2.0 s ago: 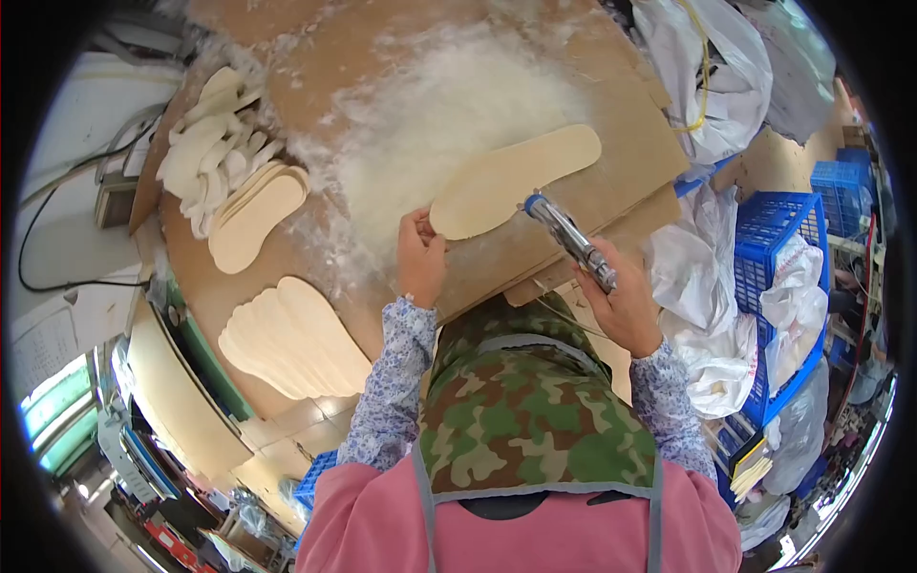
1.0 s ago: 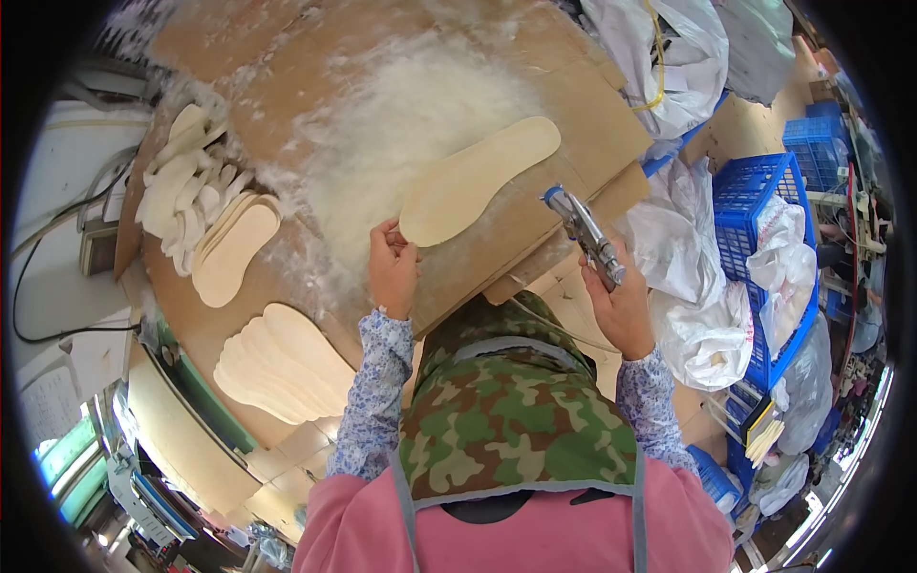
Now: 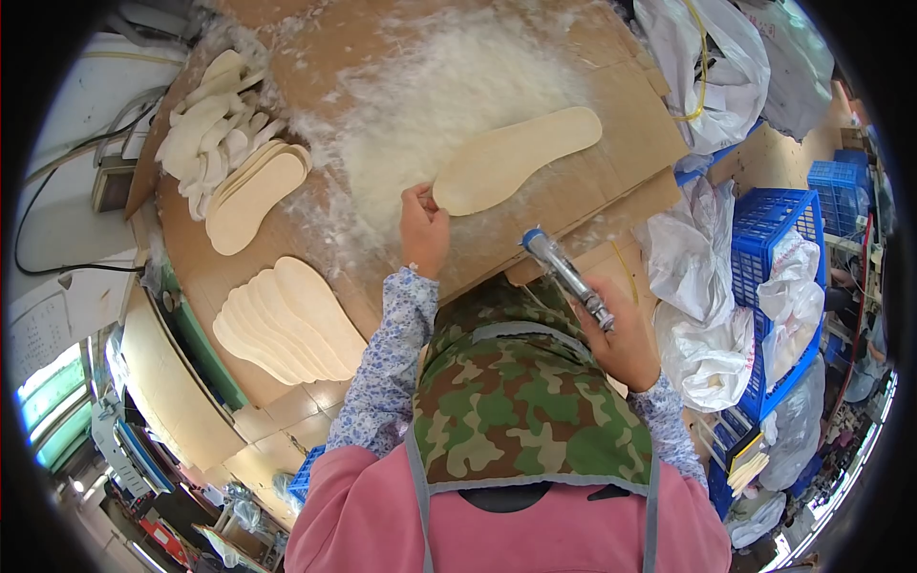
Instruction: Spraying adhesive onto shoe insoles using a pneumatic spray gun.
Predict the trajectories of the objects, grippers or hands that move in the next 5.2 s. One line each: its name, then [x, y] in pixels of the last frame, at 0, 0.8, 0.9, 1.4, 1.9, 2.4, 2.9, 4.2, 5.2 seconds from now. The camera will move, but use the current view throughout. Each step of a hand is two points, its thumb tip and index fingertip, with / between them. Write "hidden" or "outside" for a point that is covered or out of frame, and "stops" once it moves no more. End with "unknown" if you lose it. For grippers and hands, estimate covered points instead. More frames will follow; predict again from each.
metal spray gun with blue nozzle: [569, 278] [626, 229] [602, 232] [562, 243] [568, 246] [645, 261] [551, 239] [648, 199] [565, 251]
beige insole: [514, 156] [329, 325] [319, 341] [336, 301] stops
beige insole: [254, 202] [254, 202] [254, 202] [254, 202] [259, 195] [531, 153] [522, 152] stops
left hand: [440, 209]/[427, 188] [255, 313]/[261, 279] [264, 313]/[276, 290] [242, 243]/[221, 236] [219, 239]/[213, 239] [435, 165]/[427, 151] [443, 194]/[438, 177] [438, 199]/[429, 179] [446, 196]/[439, 177]
right hand: [583, 309]/[583, 283] [623, 270]/[622, 254] [605, 268]/[602, 254] [568, 282]/[564, 264] [577, 285]/[575, 263] [643, 295]/[639, 272] [570, 270]/[563, 239] [644, 234]/[648, 215] [576, 291]/[578, 261]

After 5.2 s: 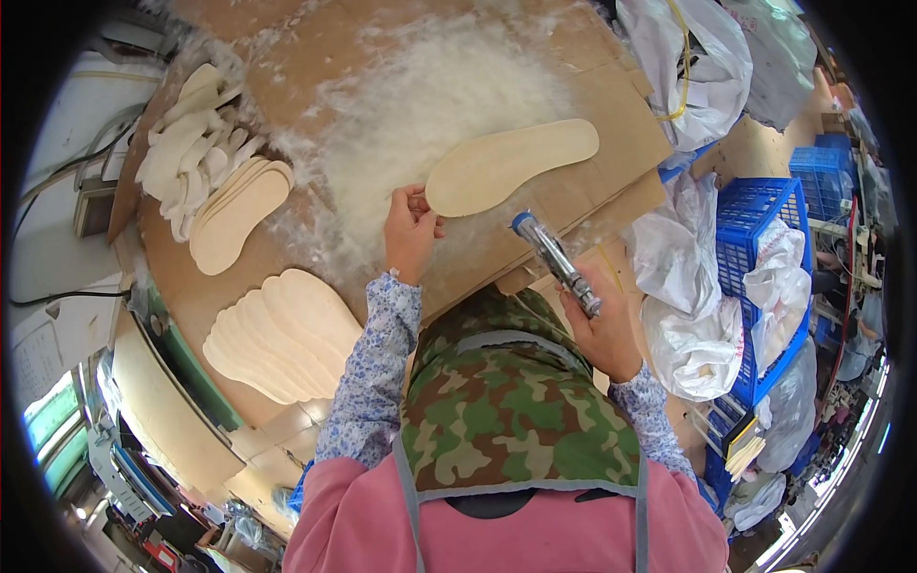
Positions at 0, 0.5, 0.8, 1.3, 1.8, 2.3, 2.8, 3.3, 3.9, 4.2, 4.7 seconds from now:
metal spray gun with blue nozzle: [557, 264] [566, 279] [605, 257] [643, 231] [559, 236] [630, 158] [628, 89] [619, 92] stops
beige insole: [509, 162] [508, 162] [509, 160] [371, 245] [347, 319] [351, 313] [351, 313] [351, 313] [366, 306] [367, 313] [344, 335]
fanned batch of beige insoles: [279, 337] [279, 337] [279, 337] [279, 337] [279, 337] [279, 337] [279, 337] [276, 356] [297, 371] [314, 390] [321, 393]
left hand: [433, 209]/[424, 190] [431, 209]/[423, 190] [431, 207]/[421, 186] [266, 287]/[259, 253] [294, 273]/[301, 256] [260, 366]/[239, 359] [276, 384]/[268, 381] [275, 393]/[262, 376] [316, 411]/[291, 398] [343, 429]/[317, 420] [353, 425]/[329, 420]
right hand: [568, 301]/[569, 270] [583, 322]/[576, 284] [610, 293]/[611, 262] [634, 270]/[635, 263] [571, 270]/[567, 256] [626, 195]/[624, 171] [630, 105]/[625, 101] [569, 156]/[568, 136] [399, 334]/[393, 331] [399, 330]/[392, 334] [353, 320]/[353, 338]

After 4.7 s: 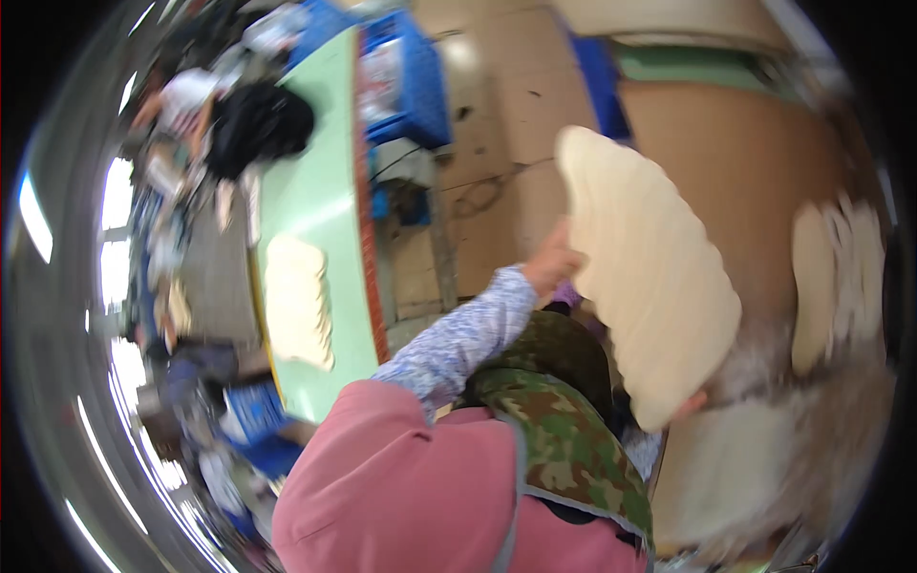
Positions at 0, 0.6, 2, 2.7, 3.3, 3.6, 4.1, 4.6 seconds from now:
metal spray gun with blue nozzle: [677, 560] [677, 560] [677, 560] [677, 560] [677, 560] [677, 560] [669, 563] outside
beige insole: [691, 351] [610, 295] [315, 247] hidden hidden hidden hidden hidden
fanned batch of beige insoles: [649, 272] [477, 281] [273, 304] [273, 304] hidden hidden hidden hidden
beige insole: [812, 286] [812, 286] [812, 286] [812, 286] [812, 286] [794, 279] [797, 539] [712, 504]
left hand: [578, 265]/[584, 219] [427, 333]/[402, 292] [326, 368]/[323, 370] [573, 263]/[562, 265] [768, 234]/[790, 221] [774, 188]/[786, 172] [850, 423]/[860, 414] [709, 426]/[723, 418]
right hand: [686, 348]/[686, 362] [627, 352]/[609, 315] [319, 230]/[320, 210] [552, 359]/[562, 337] [628, 469]/[643, 467] [623, 552]/[629, 561] [646, 555]/[646, 560] outside

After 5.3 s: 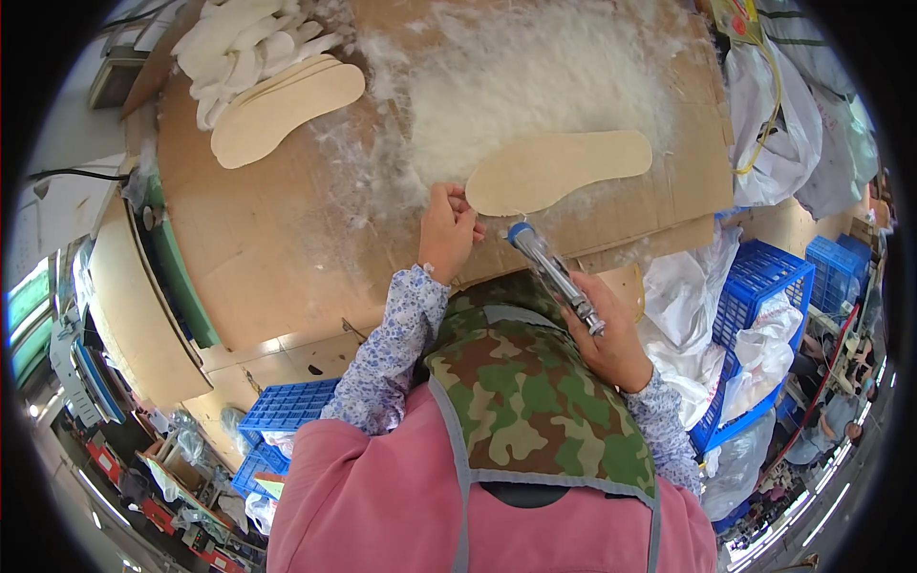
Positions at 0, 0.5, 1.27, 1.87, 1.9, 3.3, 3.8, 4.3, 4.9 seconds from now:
metal spray gun with blue nozzle: [556, 275] [581, 257] [687, 250] [645, 282] [638, 283] [706, 271] [700, 300] [590, 264] [574, 300]
beige insole: [556, 168] [557, 167] [565, 167] [563, 168] [562, 166] [561, 163] [462, 159] [232, 329] [258, 285]
left hand: [469, 209]/[463, 193] [470, 208]/[462, 192] [465, 210]/[456, 192] [468, 209]/[458, 189] [469, 209]/[458, 188] [469, 202]/[458, 177] [367, 215]/[354, 174] [192, 329]/[186, 304] [252, 138]/[241, 130]
right hand: [579, 320]/[571, 275] [588, 295]/[588, 264] [655, 284]/[667, 262] [619, 316]/[630, 292] [613, 319]/[625, 294] [671, 295]/[681, 274] [655, 325]/[658, 326] [593, 287]/[592, 280] [578, 324]/[584, 323]

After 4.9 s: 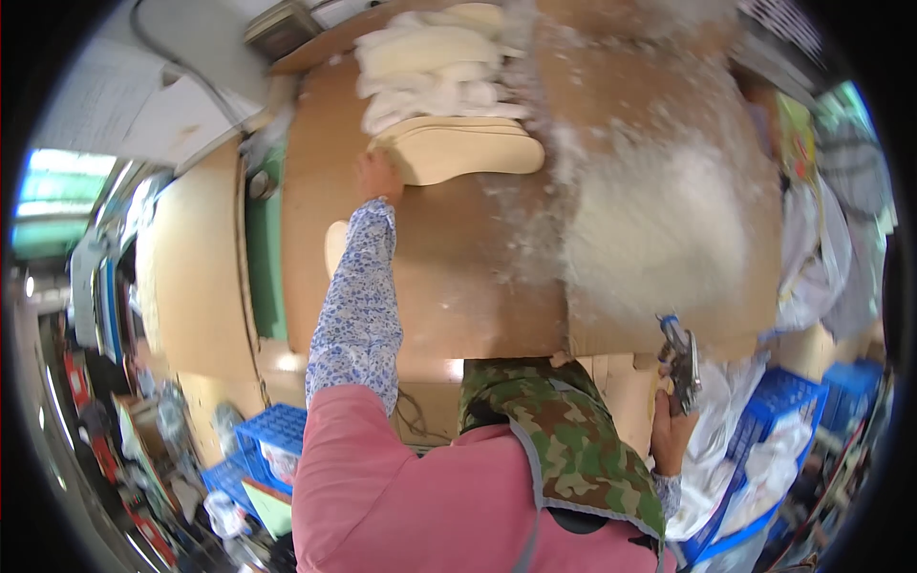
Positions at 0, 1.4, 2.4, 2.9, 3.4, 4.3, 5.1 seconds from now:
metal spray gun with blue nozzle: [679, 362] [677, 352] [730, 331] [737, 345] [700, 359] [687, 383] [764, 371]
beige insole: [461, 153] [658, 258] [661, 260] [664, 262] [669, 263] [673, 265] [631, 283]
left hand: [389, 163]/[381, 151] [607, 275]/[600, 251] [608, 276]/[600, 253] [607, 275]/[602, 254] [606, 278]/[605, 257] [605, 283]/[605, 260] [531, 254]/[548, 219]
right hand: [661, 392]/[664, 393] [675, 384]/[684, 356] [723, 358]/[733, 340] [729, 369]/[737, 356] [690, 389]/[702, 371] [682, 412]/[692, 391] [735, 395]/[726, 398]

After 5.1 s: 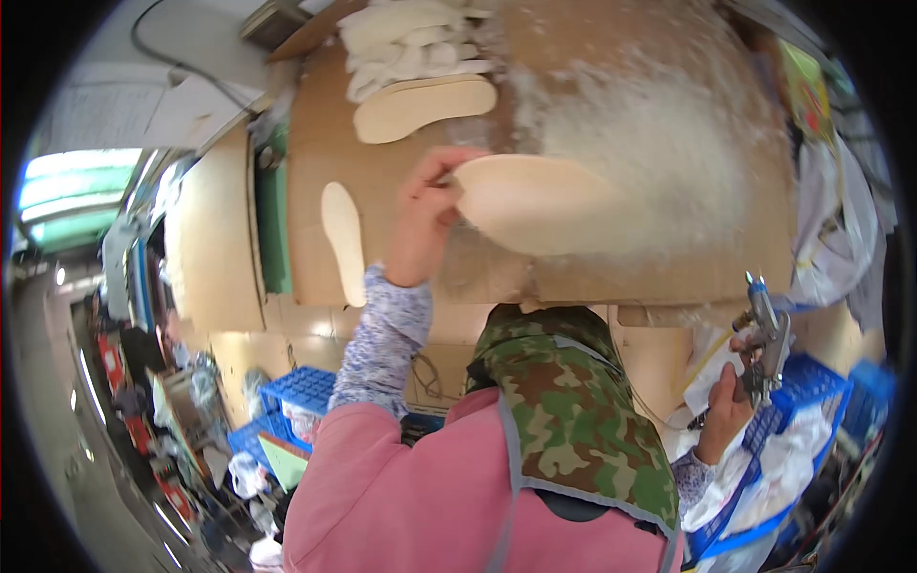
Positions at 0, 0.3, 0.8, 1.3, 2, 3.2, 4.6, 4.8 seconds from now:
metal spray gun with blue nozzle: [767, 340] [732, 306] [716, 318] [705, 306] [696, 328] [694, 339] [751, 412] [785, 427]
beige insole: [542, 203] [323, 290] [332, 253] [341, 252] [400, 259] stops
beige insole: [424, 107] [424, 107] [424, 107] [424, 107] [440, 113] [674, 228] [689, 242] [689, 242]
left hand: [452, 187]/[470, 153] [318, 244]/[345, 235] [328, 203]/[345, 194] [328, 214]/[346, 205] [388, 136]/[368, 125] [597, 230]/[598, 208] [755, 302]/[755, 306] [755, 340]/[754, 346]
right hand: [731, 365]/[720, 369] [705, 341]/[695, 352] [684, 354]/[692, 345] [676, 338]/[671, 348] [671, 355]/[673, 365] [680, 372]/[691, 351] [719, 429]/[734, 407] [761, 433]/[771, 410]

